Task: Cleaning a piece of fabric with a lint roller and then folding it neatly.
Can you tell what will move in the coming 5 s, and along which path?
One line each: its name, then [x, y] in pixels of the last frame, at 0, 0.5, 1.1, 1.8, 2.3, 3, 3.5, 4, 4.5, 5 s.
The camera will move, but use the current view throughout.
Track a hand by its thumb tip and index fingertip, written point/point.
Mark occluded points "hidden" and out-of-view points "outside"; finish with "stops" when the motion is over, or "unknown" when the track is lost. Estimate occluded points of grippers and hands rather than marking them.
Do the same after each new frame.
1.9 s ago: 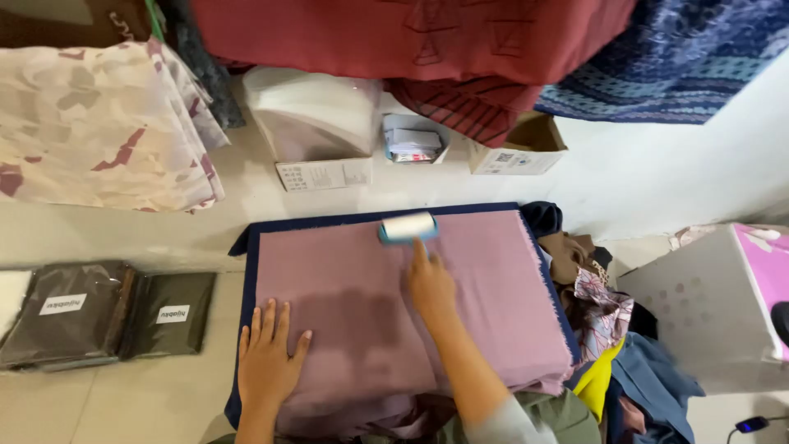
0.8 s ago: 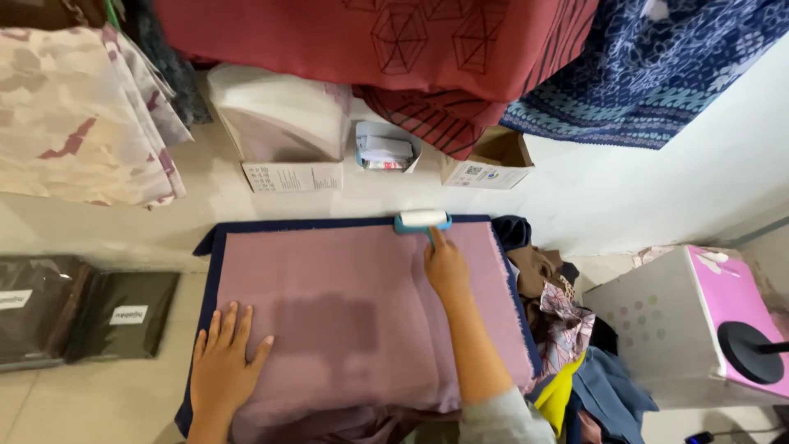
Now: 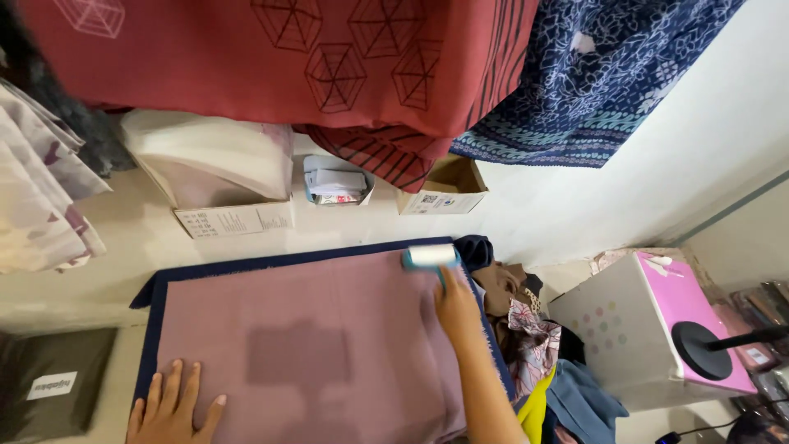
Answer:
teal lint roller with white roll: [433, 260] [482, 389] [456, 249] [483, 192] [473, 197] stops
dusty pink fabric: [314, 358] [314, 358] [314, 358] [314, 358] [314, 358] [339, 368] [337, 374] [337, 382] [350, 386] [335, 352]
left hand: [221, 402]/[196, 361] [217, 399]/[191, 367] [215, 400]/[192, 372] [219, 397]/[188, 367] [118, 441]/[131, 431] outside outside outside [81, 351]/[86, 352] [164, 272]/[153, 279]
right hand: [441, 285]/[441, 266] outside/[498, 401] [468, 271]/[463, 253] [517, 226]/[508, 197] [501, 330]/[498, 318] [493, 408]/[501, 394] [501, 400]/[492, 391] [516, 373]/[512, 374] [537, 305]/[535, 304] [465, 258]/[466, 251]

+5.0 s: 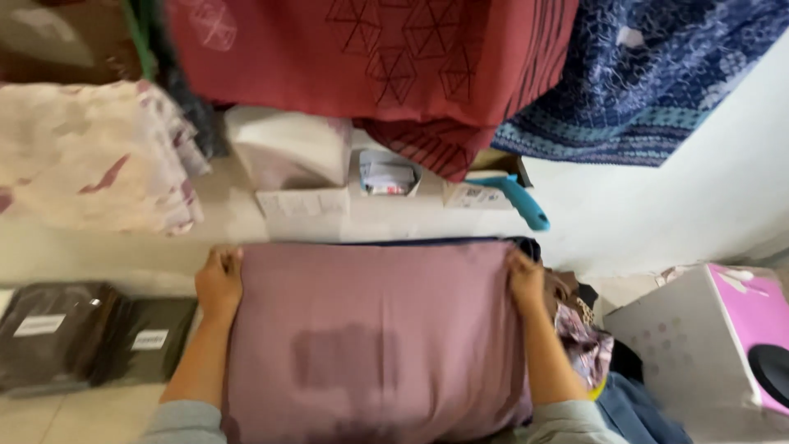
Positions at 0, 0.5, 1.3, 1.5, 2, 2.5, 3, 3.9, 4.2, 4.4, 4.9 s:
dusty pink fabric: [376, 339] [375, 337] [369, 344] [369, 344] [376, 339] [383, 338] [381, 342] [378, 359] [377, 355] [376, 354] [376, 368]
left hand: [236, 251]/[227, 257] [252, 260]/[243, 267] [205, 342]/[196, 333] [194, 409]/[189, 403] [219, 438]/[209, 443] [225, 440]/outside [235, 434]/outside [186, 356]/[192, 363] [220, 395]/[210, 391] [212, 438]/outside outside
right hand: [507, 259]/[508, 251] [491, 251]/[494, 253] [546, 334]/[549, 335] [545, 397]/[546, 395] [516, 394]/[533, 390] [513, 400]/[510, 392] [517, 398]/[517, 399] [567, 325]/[565, 331] [537, 358]/[538, 362] [540, 387]/[540, 387] [544, 414]/[551, 400]

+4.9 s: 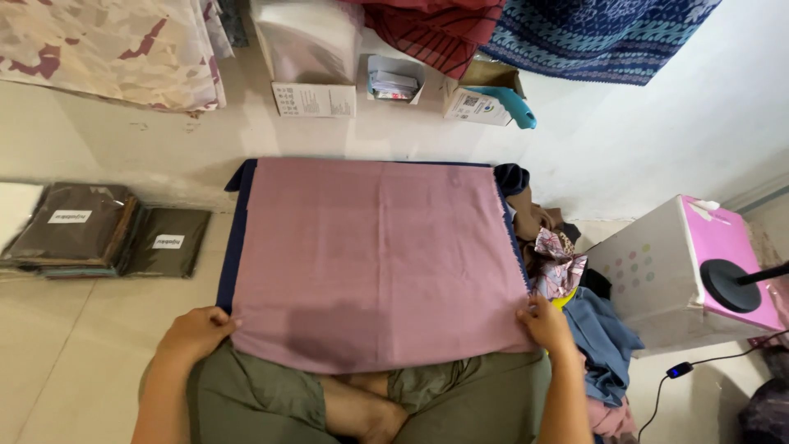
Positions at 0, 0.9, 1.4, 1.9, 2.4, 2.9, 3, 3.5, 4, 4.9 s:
teal lint roller with white roll: [508, 99] [508, 99] [508, 99] [508, 99] [508, 99] [510, 102] [444, 180] [283, 210] [317, 236] [336, 195]
dusty pink fabric: [377, 264] [377, 236] stops
left hand: [239, 321]/[231, 333] [311, 238]/[304, 215] [308, 220]/[300, 196] [304, 192]/[292, 169] [261, 176]/[264, 166] [245, 252]/[251, 239] [237, 253]/[245, 238] [262, 260]/[257, 250] [263, 260]/[260, 250] [299, 229]/[287, 208]
right hand: [520, 313]/[527, 304] [410, 252]/[415, 238] [472, 189]/[482, 175] [433, 186]/[434, 170] [563, 89]/[545, 108] [519, 145]/[533, 123] [469, 229]/[486, 218] [298, 235]/[293, 215] [337, 275]/[332, 248] [340, 236]/[345, 206]

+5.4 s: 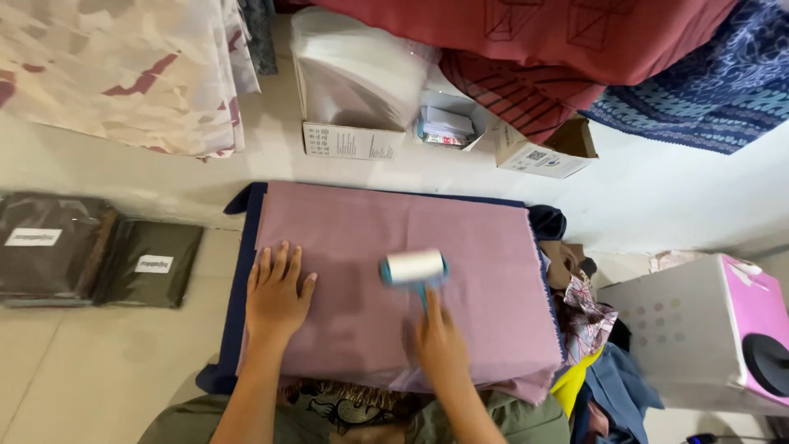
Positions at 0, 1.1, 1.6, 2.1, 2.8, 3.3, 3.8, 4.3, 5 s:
teal lint roller with white roll: [415, 271] [453, 216] [491, 343] [500, 219] [537, 346] [513, 208] [621, 151] [564, 157] [564, 157]
left hand: [312, 276]/[297, 248] [307, 281]/[292, 251] [307, 280]/[292, 250] [304, 279]/[288, 251] [304, 280]/[288, 249] [297, 280]/[283, 249] [291, 277]/[276, 249] [218, 321]/[227, 311] [254, 386]/[229, 378]
right hand: [419, 320]/[429, 288] [457, 247]/[466, 225] [503, 398]/[510, 364] [510, 247]/[512, 225] [545, 397]/[557, 367] [527, 232]/[529, 212] [650, 206]/[645, 174] [600, 265]/[578, 252] [541, 366]/[544, 364]

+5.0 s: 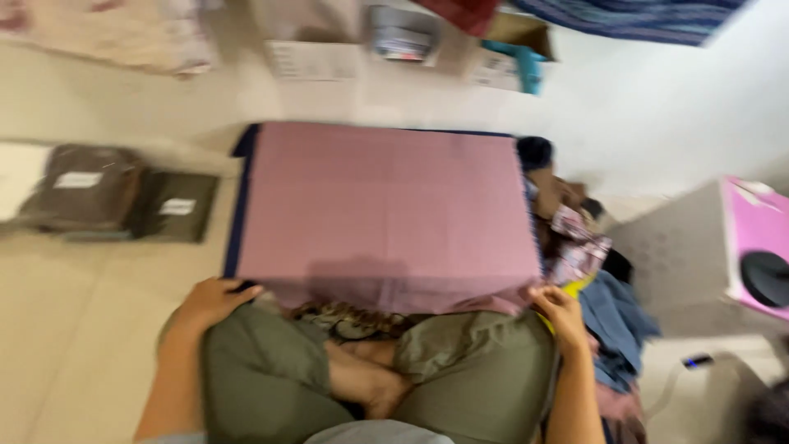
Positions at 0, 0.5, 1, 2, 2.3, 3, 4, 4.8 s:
dusty pink fabric: [388, 220] [393, 221] [393, 229] [387, 198] [382, 192] stops
left hand: [258, 288]/[241, 288] [264, 291]/[255, 286] [235, 236]/[230, 248] [263, 149]/[251, 141] [246, 218]/[236, 215] [256, 216]/[232, 202] [323, 183]/[314, 154] [295, 231]/[279, 205]
right hand: [532, 288]/[536, 288] [523, 295]/[528, 297] [570, 249]/[569, 249] [520, 171]/[526, 168] [524, 224]/[536, 213] [515, 219]/[532, 202] [466, 170]/[473, 152] [502, 225]/[519, 204]

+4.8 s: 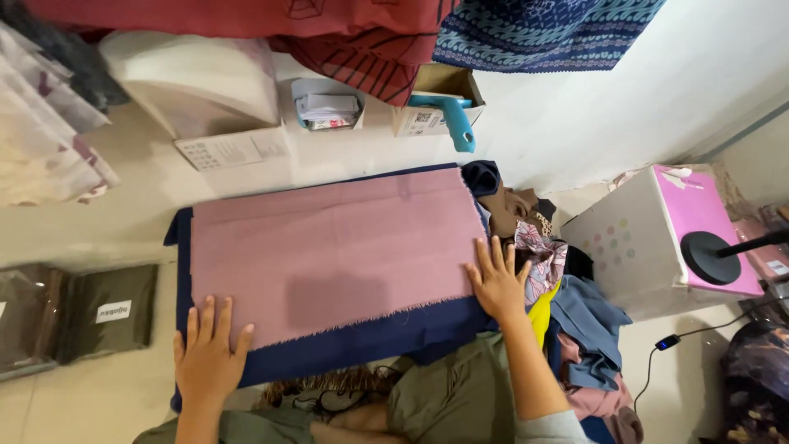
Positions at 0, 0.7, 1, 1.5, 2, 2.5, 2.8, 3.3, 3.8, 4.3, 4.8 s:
teal lint roller with white roll: [451, 112] [439, 97] [416, 151] [225, 252] [290, 306] [280, 221] [315, 271] [361, 273] [358, 256] [397, 237] [415, 267]
left hand: [253, 326]/[230, 299] [251, 332]/[230, 304] [247, 329]/[219, 308] [234, 326]/[216, 309] [233, 325]/[215, 308] [235, 325]/[214, 308] [243, 300]/[225, 281] [259, 274]/[243, 249] [270, 279]/[244, 252] stops
right hand: [467, 264]/[478, 237] [438, 107]/[446, 91] [438, 208]/[449, 175] [245, 276]/[240, 253] [320, 344]/[309, 318] [296, 253]/[292, 224] [336, 314]/[329, 286] [379, 309]/[373, 284] [383, 294]/[369, 265] [411, 272]/[407, 249] [431, 309]/[428, 282]

